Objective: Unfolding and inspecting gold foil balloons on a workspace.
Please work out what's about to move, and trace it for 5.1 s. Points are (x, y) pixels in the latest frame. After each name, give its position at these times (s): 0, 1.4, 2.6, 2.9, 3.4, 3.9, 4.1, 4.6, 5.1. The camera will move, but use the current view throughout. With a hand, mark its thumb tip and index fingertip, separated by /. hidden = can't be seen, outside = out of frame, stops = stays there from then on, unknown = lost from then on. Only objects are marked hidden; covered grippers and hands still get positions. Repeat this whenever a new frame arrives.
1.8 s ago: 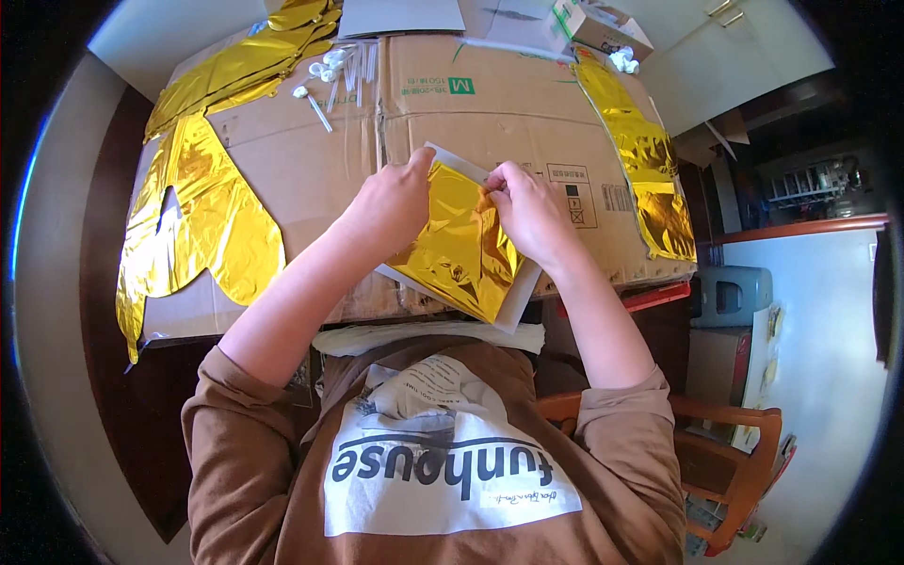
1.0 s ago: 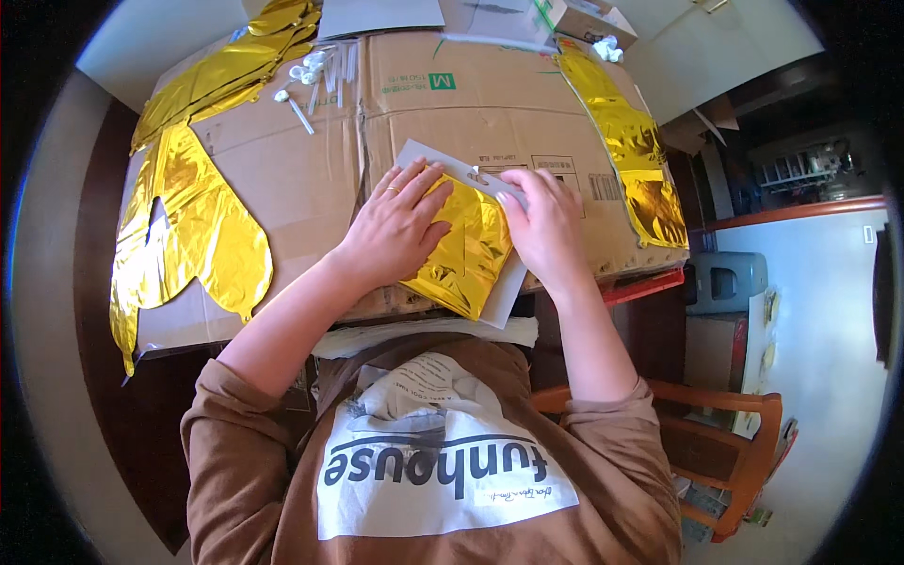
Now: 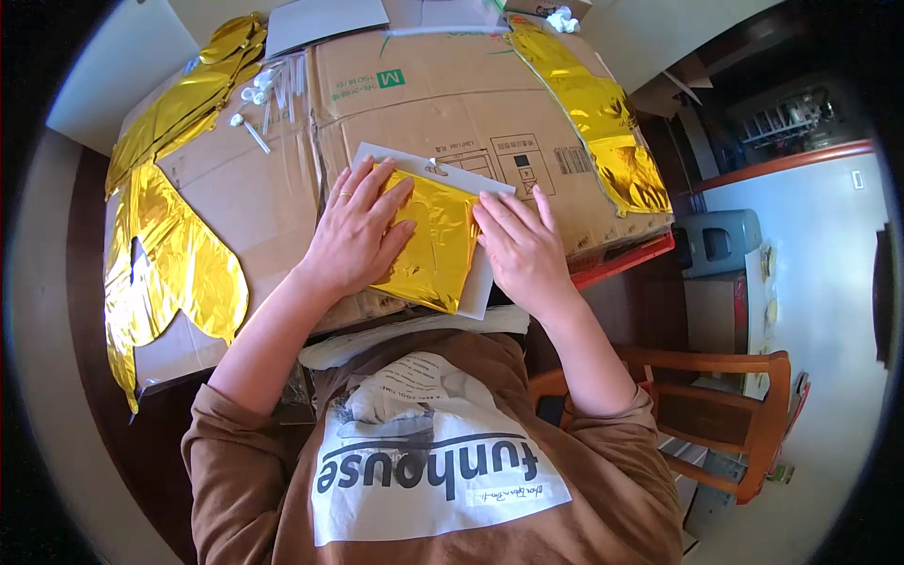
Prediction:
folded gold foil balloon: (420, 240) (422, 235) (426, 231) (431, 238) (434, 252) (435, 262) (433, 262) (432, 233) (435, 227)
left hand: (404, 224)/(406, 180) (395, 262)/(368, 172) (447, 176)/(434, 153) (451, 180)/(433, 161) (459, 199)/(439, 177) (471, 205)/(455, 189) (469, 206)/(454, 200) (455, 172)/(441, 166) (452, 161)/(428, 134)
right hand: (483, 237)/(482, 209) (444, 226)/(444, 163) (505, 267)/(494, 244) (504, 272)/(496, 249) (503, 280)/(500, 291) (498, 289)/(487, 292) (498, 289)/(487, 292) (497, 252)/(497, 254) (496, 251)/(512, 232)

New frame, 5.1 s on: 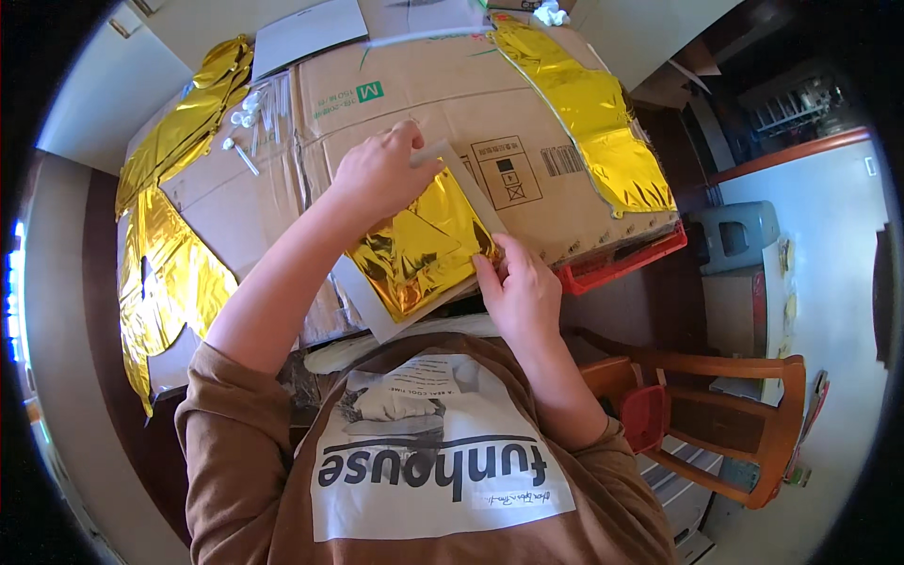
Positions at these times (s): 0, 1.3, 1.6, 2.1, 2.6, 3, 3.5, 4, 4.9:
left hand: (434, 170)/(410, 145) (333, 229)/(352, 190) (359, 224)/(357, 200) (347, 241)/(357, 212) (347, 243)/(359, 213) (356, 238)/(360, 223) (353, 239)/(359, 247) (340, 233)/(337, 224) (339, 250)/(334, 242)
right hand: (482, 260)/(498, 239) (422, 227)/(425, 160) (419, 229)/(422, 160) stops

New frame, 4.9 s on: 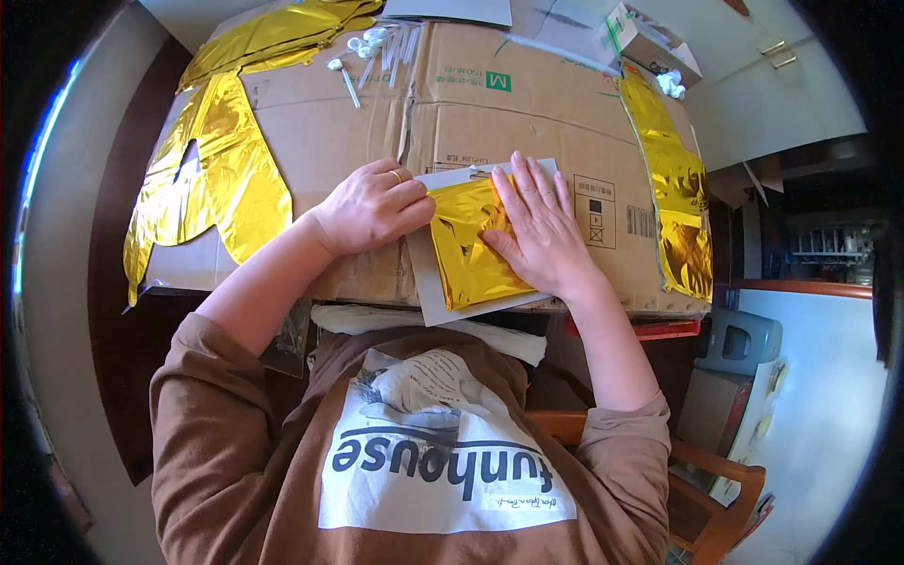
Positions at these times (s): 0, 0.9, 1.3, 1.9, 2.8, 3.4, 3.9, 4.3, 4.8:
left hand: (416, 218)/(416, 207) (405, 219)/(424, 200) (406, 245)/(440, 219) (402, 257)/(419, 216) (415, 278)/(424, 213) (412, 291)/(436, 214) (414, 296)/(440, 233) (411, 299)/(439, 242) (482, 268)/(474, 190)

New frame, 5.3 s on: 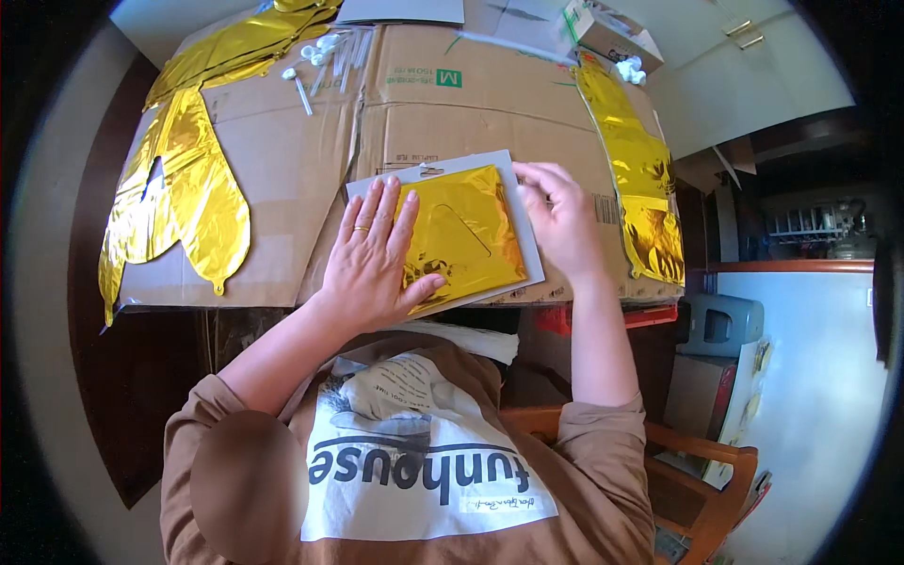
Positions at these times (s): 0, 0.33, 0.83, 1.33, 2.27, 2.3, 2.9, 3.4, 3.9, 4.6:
folded gold foil balloon: (449, 240) (450, 237) (450, 234) (440, 228) (428, 232) (427, 232) (427, 231) (437, 223) (434, 225) (448, 223)
white backing card with hang slot: (446, 237) (448, 235) (442, 231) (437, 227) (426, 233) (426, 232) (427, 230) (438, 223) (435, 226) (446, 222)
right hand: (515, 192)/(514, 163) (499, 172)/(493, 168) (486, 181)/(489, 155) (461, 223)/(473, 160) (431, 229)/(453, 164) (430, 230)/(452, 165) (440, 226)/(462, 166) (458, 220)/(494, 169) (456, 230)/(487, 175) (522, 33)/(538, 41)

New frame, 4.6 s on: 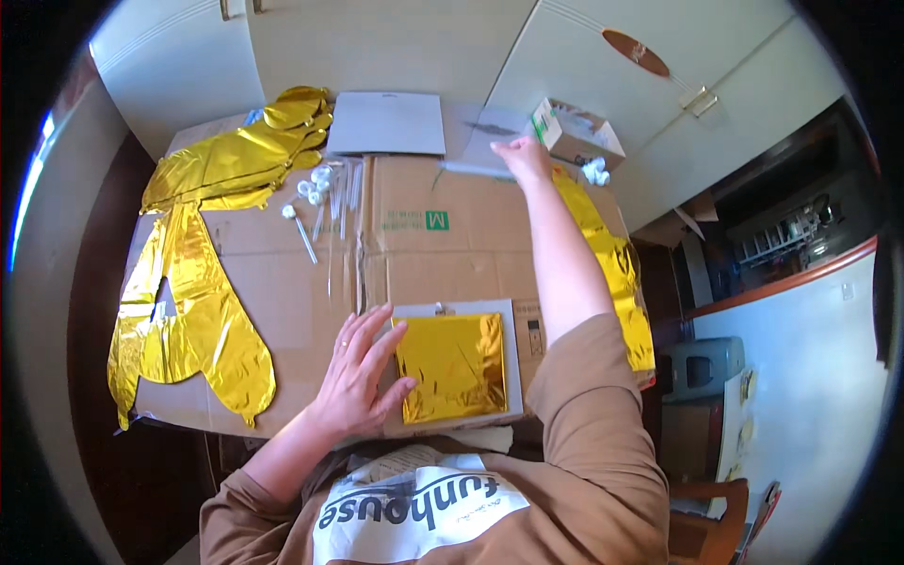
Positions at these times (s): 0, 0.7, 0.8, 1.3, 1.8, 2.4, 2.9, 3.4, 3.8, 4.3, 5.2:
folded gold foil balloon: (451, 367) (451, 367) (451, 367) (453, 373) (456, 410) (489, 449) (475, 443) (478, 395) (491, 395) (493, 394) (477, 400)
white backing card with hang slot: (451, 366) (451, 366) (451, 366) (453, 374) (453, 409) (486, 447) (472, 441) (475, 399) (488, 397) (490, 395) (474, 401)
clear plastic packaging bag: (484, 143) (463, 200) (461, 231) (462, 249) (446, 276) (451, 288) (452, 311) (462, 327) (475, 325) (480, 312) (476, 322)
left hand: (410, 383)/(400, 323) (438, 232)/(447, 199) (443, 223)/(459, 203) (418, 232)/(425, 222) (408, 264)/(414, 254) (409, 295)/(417, 287) (420, 304)/(417, 299) (414, 337)/(416, 332) (423, 338)/(438, 323) (432, 325)/(446, 311) (408, 328)/(420, 323)
right hand: (495, 149)/(510, 154) (475, 177)/(489, 176) (462, 212)/(476, 209) (482, 331)/(505, 307) (518, 407)/(550, 386) (519, 465)/(515, 443) (515, 458)/(506, 445) (508, 418)/(499, 408) (511, 422)/(507, 405) (510, 422)/(507, 406) (494, 430)/(491, 417)

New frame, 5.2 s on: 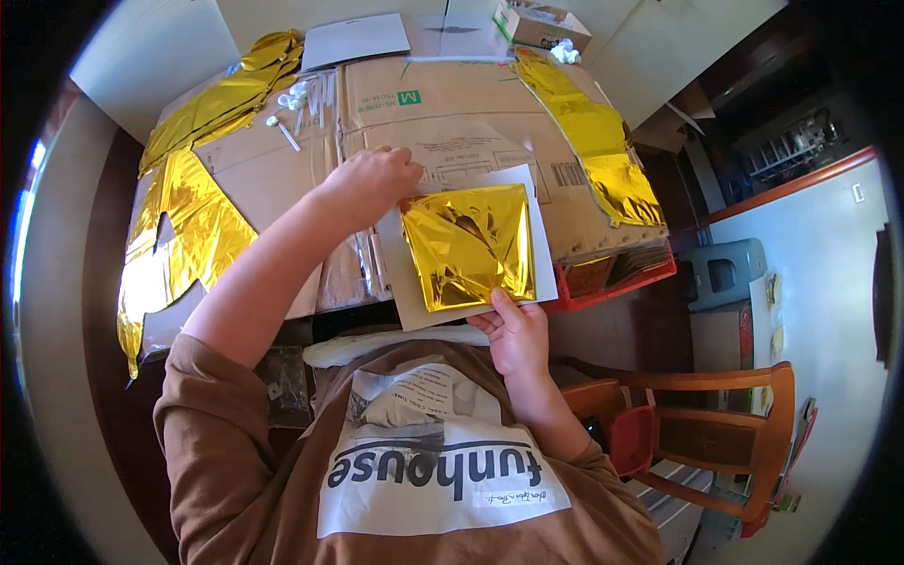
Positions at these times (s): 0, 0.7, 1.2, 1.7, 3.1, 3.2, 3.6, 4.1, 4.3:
folded gold foil balloon: (470, 246) (471, 245) (477, 242) (478, 239) (413, 360) (415, 355) (397, 340) (411, 291) (435, 275)
white backing card with hang slot: (468, 247) (467, 245) (471, 243) (473, 243) (411, 353) (412, 348) (399, 333) (416, 288) (439, 275)
clear plastic packaging bag: (459, 172) (458, 168) (461, 166) (462, 168) (417, 290) (417, 299) (405, 318) (409, 285) (434, 271)
left hand: (392, 190)/(402, 182) (388, 190)/(399, 180) (392, 193)/(404, 181) (397, 216)/(418, 189) (343, 374)/(372, 357) (345, 396)/(373, 385) (347, 362)/(348, 327) (370, 378)/(354, 308) (379, 352)/(341, 272)
right hand: (499, 288)/(495, 277) (495, 291)/(491, 281) (494, 288)/(492, 277) (494, 286)/(489, 277) (501, 331)/(475, 320) (499, 353)/(475, 347) (480, 372)/(461, 382) (480, 345)/(468, 318) (482, 334)/(475, 295)

